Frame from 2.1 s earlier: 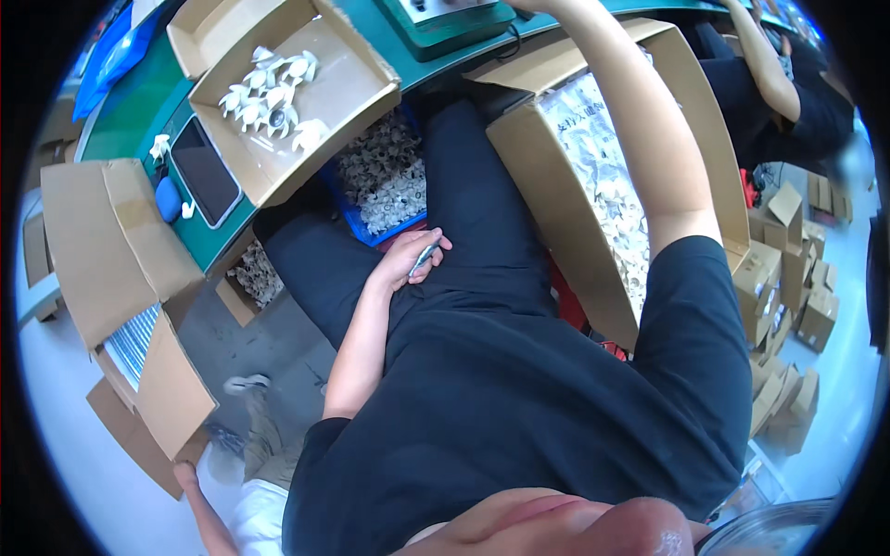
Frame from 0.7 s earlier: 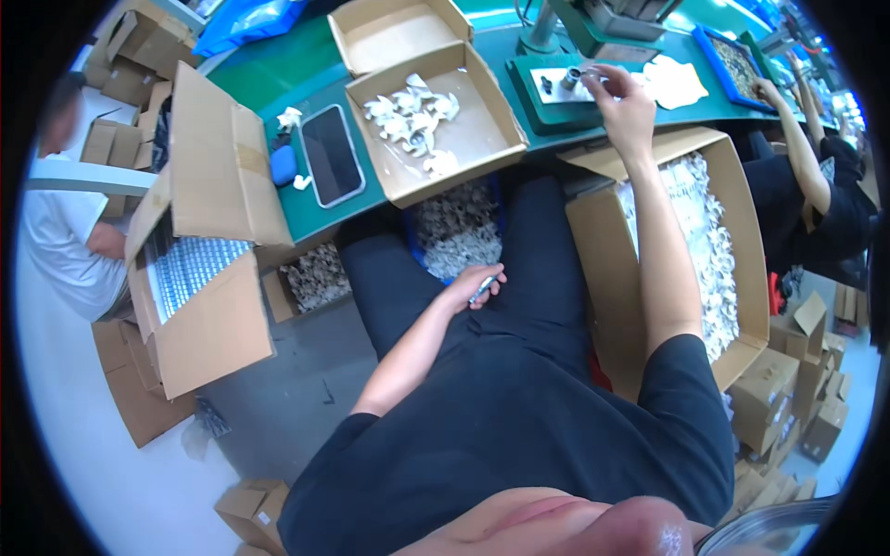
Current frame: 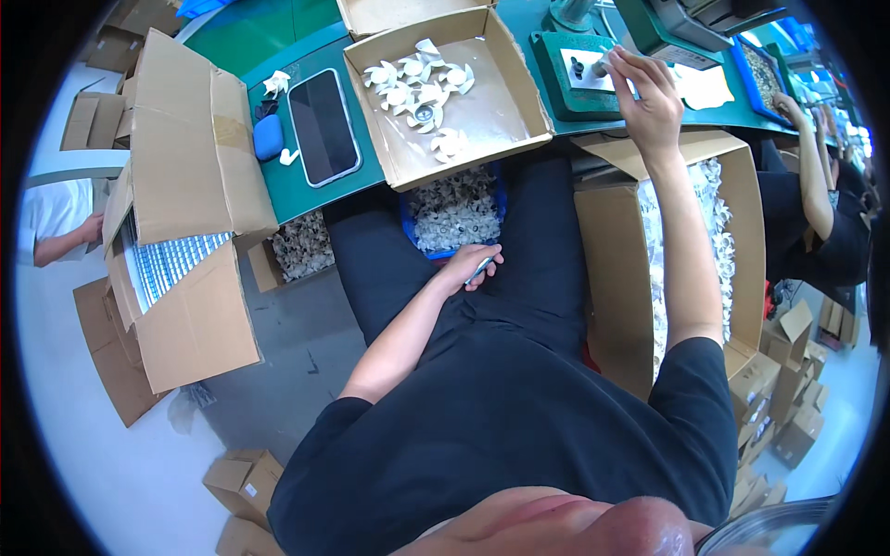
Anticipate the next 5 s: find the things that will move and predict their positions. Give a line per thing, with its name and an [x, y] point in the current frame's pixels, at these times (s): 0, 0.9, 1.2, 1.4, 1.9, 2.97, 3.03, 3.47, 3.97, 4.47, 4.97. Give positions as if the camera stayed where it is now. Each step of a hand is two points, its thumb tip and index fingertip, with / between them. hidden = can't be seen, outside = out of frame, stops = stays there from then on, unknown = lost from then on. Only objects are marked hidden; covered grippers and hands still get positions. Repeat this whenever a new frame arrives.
stack of metal rings: [480, 270] [468, 258] [473, 254] [482, 254] [492, 261] [465, 256] [463, 258] [459, 259] [457, 256] [456, 253] [457, 243]
white plastic fan impeller: [609, 63] [600, 65] [591, 77] hidden hidden hidden hidden hidden hidden hidden hidden
white plastic fan impeller: hidden hidden hidden hidden hidden [648, 274] [659, 265] [628, 67] [607, 59] [608, 56] [621, 65]
left hand: [496, 245]/[498, 261] [475, 229]/[487, 240] [473, 227]/[495, 236] [482, 227]/[508, 242] [502, 234]/[530, 251] [472, 234]/[489, 247] stops
right hand: [610, 67]/[610, 54] [602, 66]/[603, 47] [574, 80]/[593, 52] [524, 162]/[515, 125] [603, 71]/[606, 62] [651, 279]/[649, 267] [668, 271]/[666, 259] [653, 72]/[645, 58] [626, 48]/[616, 48] [638, 45]/[627, 45] [599, 79]/[617, 52]

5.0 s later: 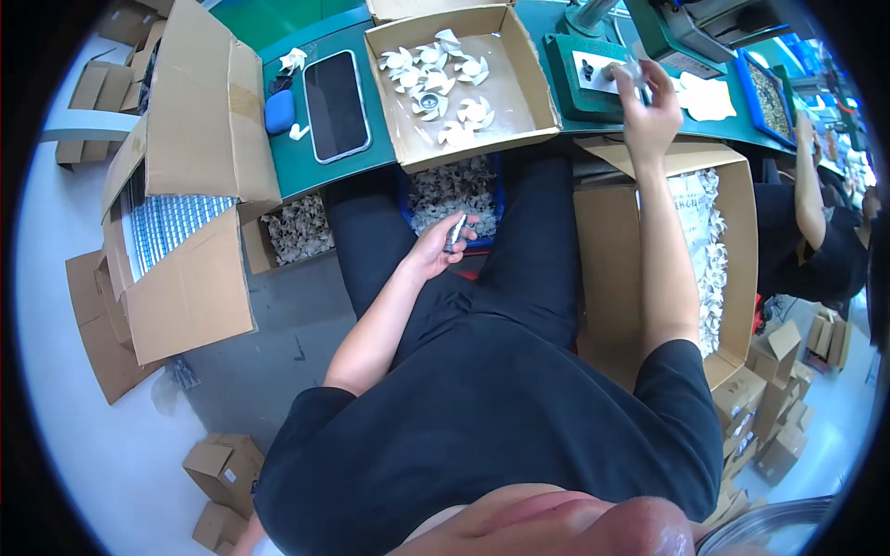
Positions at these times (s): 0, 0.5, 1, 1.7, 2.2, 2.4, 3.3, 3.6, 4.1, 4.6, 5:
stack of metal rings: [455, 234] [509, 246] [487, 236] [463, 246] [459, 245] [461, 244] [457, 241] [456, 237] [457, 241] [460, 242] [461, 233]
white plastic fan impeller: hidden hidden hidden [625, 254] [692, 221] [654, 75] [619, 65] [618, 66] [619, 67] [620, 69] [631, 74]
small metal ring: hidden [528, 233] [572, 155] [617, 66] [617, 66] [617, 66] hidden hidden hidden hidden hidden
left hand: [457, 212]/[476, 222] [517, 224]/[547, 235] [490, 222]/[518, 237] [476, 230]/[490, 240] [474, 225]/[487, 234] [476, 225]/[490, 233] [469, 220]/[483, 228] [468, 216]/[483, 224] [470, 220]/[483, 228] [473, 221]/[486, 228] [473, 214]/[485, 226]
right hand: [608, 83]/[628, 59] [526, 242]/[513, 222] [598, 65]/[605, 66] [626, 259]/[627, 257] [686, 223]/[690, 214] [651, 90]/[666, 79] [619, 72]/[622, 58] [619, 74]/[623, 59] [624, 76]/[630, 58] [623, 80]/[629, 60] [648, 77]/[651, 68]

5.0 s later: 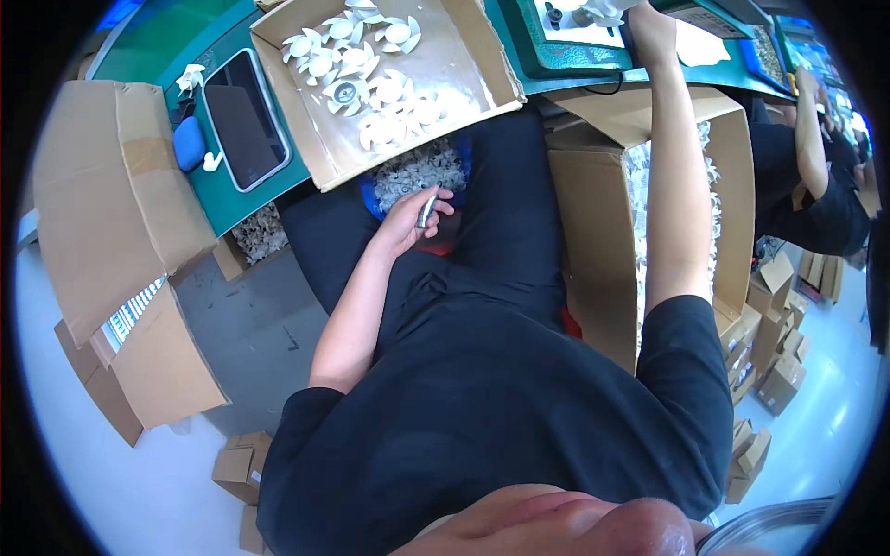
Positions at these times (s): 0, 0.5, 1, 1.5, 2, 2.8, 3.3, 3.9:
stack of metal rings: [426, 211] [438, 211] [471, 232] [439, 218] [423, 222] [425, 214] stops
white plastic fan impeller: hidden hidden hidden hidden hidden [690, 139] [604, 11] [605, 14]
small metal ring: hidden hidden [489, 216] hidden hidden [573, 9] hidden hidden
left hand: [436, 189]/[451, 198] [440, 189]/[463, 200] [472, 209]/[505, 222] [440, 181]/[458, 212] [429, 192]/[440, 212] [432, 189]/[442, 206] [426, 186]/[438, 203] [432, 181]/[443, 198]
right hand: [624, 14]/[627, 4] [592, 26]/[617, 6] [500, 242]/[486, 215] [585, 10]/[588, 7] [649, 211]/[646, 200] [689, 147]/[687, 130] [623, 1]/outside [634, 14]/[628, 16]

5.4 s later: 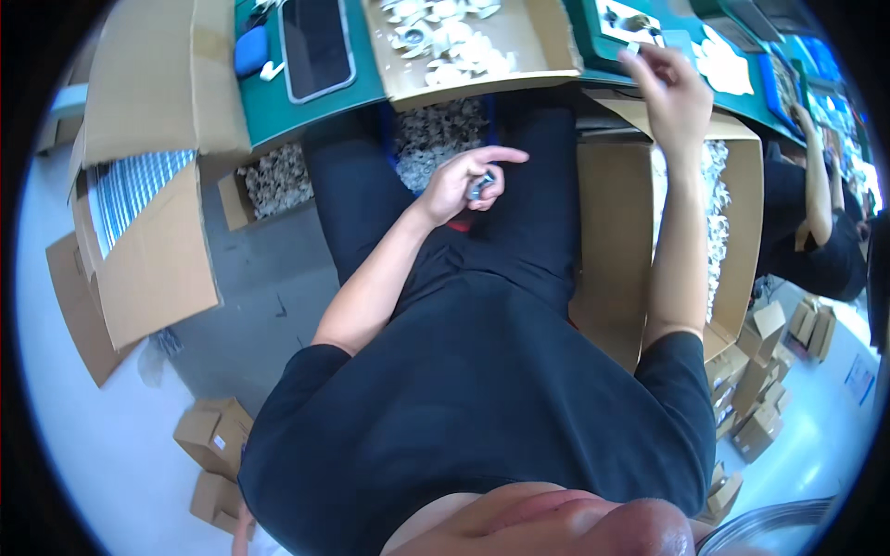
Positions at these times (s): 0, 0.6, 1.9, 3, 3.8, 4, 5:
stack of metal rings: [480, 185] [469, 194] [482, 191] [491, 196] [485, 178] [508, 189] [493, 190]
white plastic fan impeller: hidden hidden [693, 53] [686, 55] [650, 43] hidden hidden
small metal ring: [630, 53] hidden [658, 29] hidden hidden hidden hidden
left hand: [489, 168]/[531, 162] [472, 180]/[489, 186] [485, 176]/[496, 185] [497, 180]/[504, 193] [489, 153]/[509, 145] [514, 167]/[535, 147] [498, 176]/[519, 171]
right hand: [619, 76]/[625, 59] [668, 57]/[677, 44] [691, 63]/[701, 57] [703, 47]/[700, 45] [619, 51]/[644, 24] [574, 73]/[591, 23] [656, 30]/[662, 26]

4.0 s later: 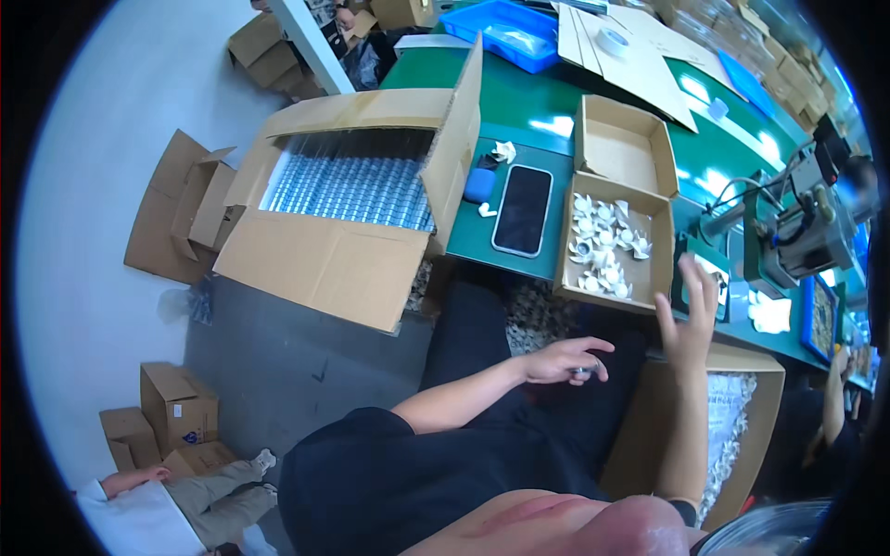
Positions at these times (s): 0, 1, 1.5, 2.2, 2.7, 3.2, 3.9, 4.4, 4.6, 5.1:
stack of metal rings: [581, 371] [566, 371] [545, 373] [546, 370] [547, 374] [543, 373] [552, 369] [590, 358] [602, 363] [546, 373]
white plastic fan impeller: hidden hidden hidden [659, 474] [735, 287] [719, 272] [716, 272] hidden hidden hidden
left hand: [593, 357]/[610, 348] [575, 361]/[589, 363] [562, 366]/[565, 374] [561, 362]/[564, 369] [564, 364]/[567, 370] [561, 363]/[563, 370] [566, 358]/[574, 358] [592, 348]/[619, 337] [600, 355]/[627, 341] [552, 365]/[556, 362]
right hand: [657, 301]/[677, 269] [717, 272]/[722, 268] [669, 468]/[673, 464] [663, 477]/[668, 477] [746, 294]/[744, 286] [726, 272]/[725, 264] [718, 282]/[725, 268] [616, 342]/[620, 314] [608, 363]/[610, 342] [715, 275]/[721, 277]

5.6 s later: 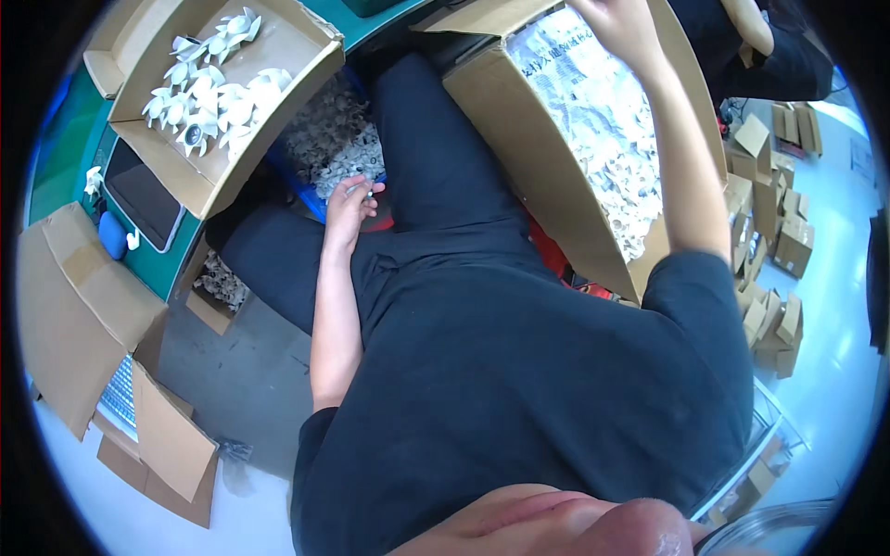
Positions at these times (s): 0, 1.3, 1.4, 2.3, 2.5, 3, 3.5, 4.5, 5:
stack of metal rings: [369, 197] [373, 190] [372, 189] [377, 183] [377, 179] hidden hidden hidden hidden
left hand: [368, 181]/[367, 177] [370, 177]/[369, 171] [369, 176]/[368, 170] [371, 165]/[371, 161] [372, 164]/[375, 164] [374, 159]/[378, 158] [363, 199]/[385, 137] [378, 181]/[387, 165] [377, 176]/[385, 166]
right hand: outside outside outside outside outside outside [381, 209]/[359, 197] outside [575, 140]/[566, 125]

